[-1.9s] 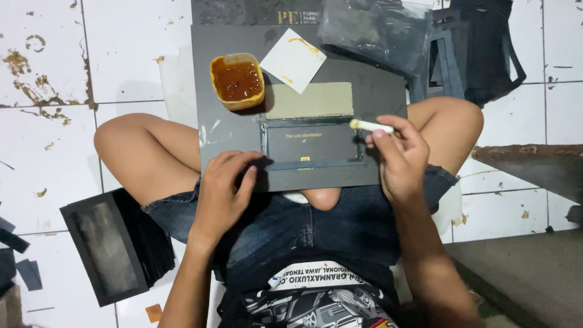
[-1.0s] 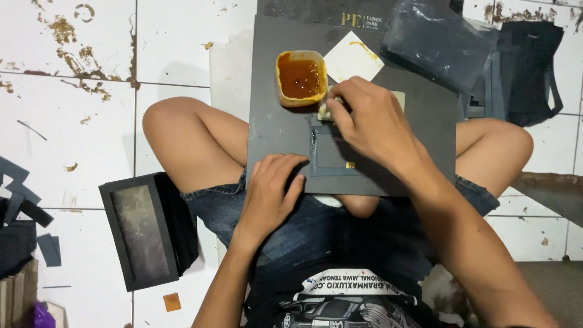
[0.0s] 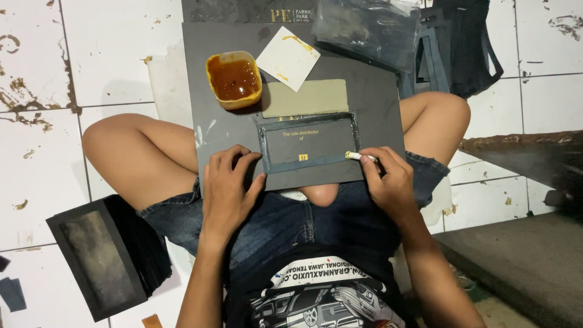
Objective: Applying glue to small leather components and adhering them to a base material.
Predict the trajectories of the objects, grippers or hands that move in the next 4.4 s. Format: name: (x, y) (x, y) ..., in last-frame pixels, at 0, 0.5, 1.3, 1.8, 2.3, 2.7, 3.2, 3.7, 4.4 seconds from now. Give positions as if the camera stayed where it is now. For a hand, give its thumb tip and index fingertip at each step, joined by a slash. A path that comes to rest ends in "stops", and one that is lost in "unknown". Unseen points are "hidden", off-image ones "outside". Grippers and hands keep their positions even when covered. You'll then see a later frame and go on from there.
small white glue applicator stick: (361, 157) (336, 160) (350, 151) (334, 163) (330, 155) (334, 158) (390, 131) (276, 91) (271, 108)
left hand: (264, 174)/(261, 155) (265, 175)/(260, 156) (262, 173)/(257, 155) (269, 181)/(255, 154) (272, 184)/(256, 152) (276, 178)/(252, 144) (266, 178)/(254, 147) (261, 176)/(258, 152) (262, 174)/(259, 156)
right hand: (363, 158)/(359, 153) (337, 161)/(333, 158) (361, 152)/(357, 144) (338, 166)/(335, 161) (345, 152)/(338, 150) (340, 156)/(338, 152) (399, 138)/(403, 129) (282, 96)/(281, 84) (272, 103)/(271, 101)

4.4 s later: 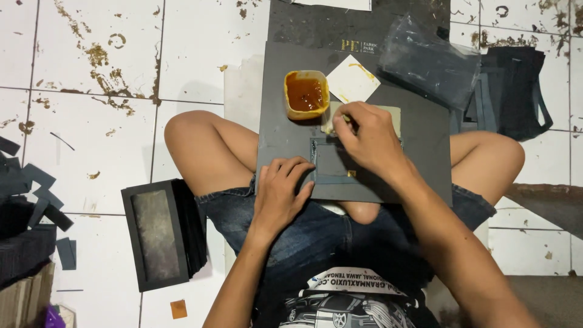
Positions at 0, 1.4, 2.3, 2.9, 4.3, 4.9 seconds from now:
small white glue applicator stick: (335, 124) (343, 178) (323, 166) (354, 181) (386, 86) (386, 86)
left hand: (313, 182)/(316, 165) (313, 180)/(311, 163) (310, 184)/(304, 167) (311, 182)/(306, 167) (291, 154)/(293, 149) (346, 154)/(347, 152)
right hand: (337, 120)/(337, 118) (347, 180)/(341, 177) (325, 169)/(322, 167) (360, 179)/(356, 178) (409, 81)/(420, 55) (433, 65)/(435, 57)

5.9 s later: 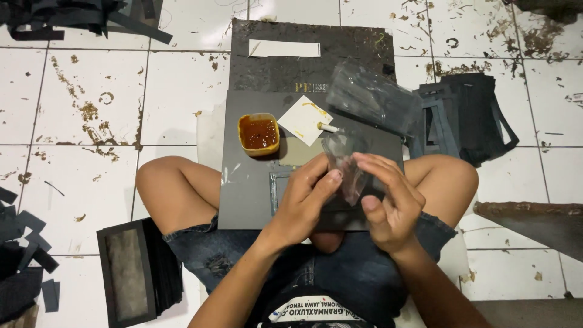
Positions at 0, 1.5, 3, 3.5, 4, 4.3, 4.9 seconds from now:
clear plastic window sheet: (348, 169) (493, 150) (316, 189) stops
left hand: (340, 172)/(344, 186) (341, 82)/(338, 79) (279, 192)/(287, 184) (278, 191)/(286, 183) (278, 191)/(284, 183) (277, 190)/(284, 183) (268, 191)/(270, 182)
right hand: (363, 198)/(359, 162) (538, 185)/(531, 179) (365, 198)/(364, 201) (375, 192)/(371, 197) (370, 188)/(367, 180) (360, 187)/(355, 175) (356, 189)/(353, 176)

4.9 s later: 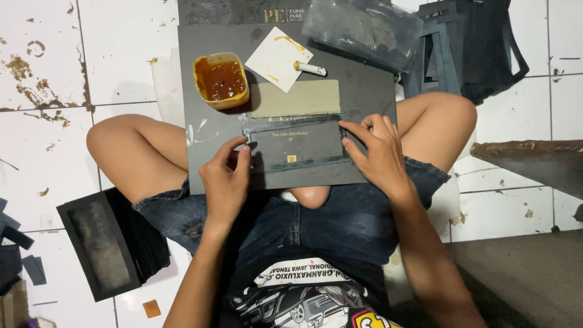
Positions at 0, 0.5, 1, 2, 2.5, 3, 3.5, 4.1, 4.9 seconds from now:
left hand: (245, 149)/(246, 140) (249, 154)/(243, 137) (242, 153)/(247, 143) (243, 129)/(239, 130) (244, 129)/(239, 129) (250, 161)/(248, 137) (255, 167)/(252, 139) stops
right hand: (345, 140)/(341, 126) (344, 139)/(340, 125) (344, 139)/(340, 125) (260, 146)/(249, 138) (262, 181)/(249, 171) (267, 186)/(255, 166) (330, 184)/(318, 163) (330, 162)/(329, 142) (339, 137)/(335, 117)

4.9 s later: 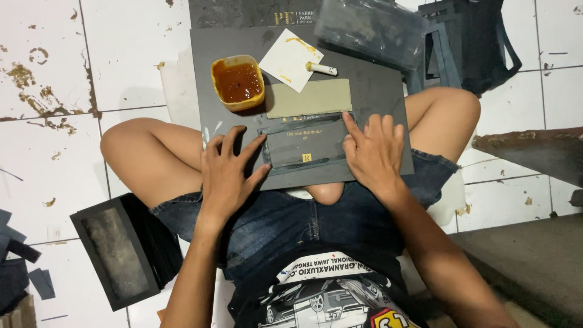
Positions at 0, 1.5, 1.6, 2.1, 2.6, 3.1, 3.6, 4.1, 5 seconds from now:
left hand: (268, 166)/(264, 136) (255, 133)/(246, 128) (256, 133)/(249, 129) (297, 127)/(295, 125) (341, 110)/(342, 106) (338, 110)/(344, 98) (312, 159)/(299, 147) (309, 163)/(296, 152) (271, 138)/(263, 127)
right hand: (348, 134)/(343, 115) (278, 186)/(265, 174) (283, 190)/(270, 178) (368, 155)/(357, 138) (364, 138)/(354, 128) (369, 167)/(355, 154) (341, 175)/(330, 154) (369, 170)/(352, 154) (357, 142)/(363, 117)

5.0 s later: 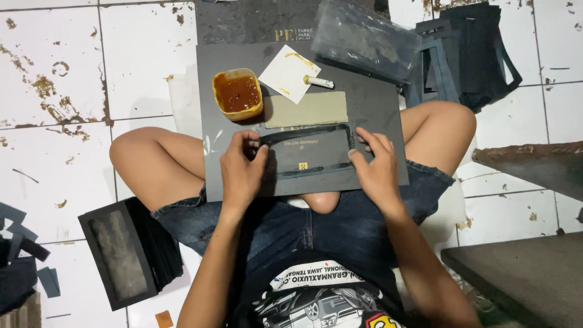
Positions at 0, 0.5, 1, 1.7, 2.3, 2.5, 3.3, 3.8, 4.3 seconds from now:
left hand: (266, 149)/(259, 138) (259, 178)/(264, 177) (259, 181)/(264, 160) (253, 178)/(259, 163) (277, 154)/(278, 138) (274, 153)/(276, 139) (252, 141)/(249, 139) (260, 174)/(255, 144) (258, 168)/(255, 147)
right hand: (351, 154)/(357, 130) (370, 149)/(363, 159) (352, 154)/(344, 132) (357, 151)/(354, 134) (315, 147)/(308, 134) (346, 143)/(340, 132) (264, 174)/(257, 165) (285, 196)/(269, 179) (363, 185)/(348, 170)

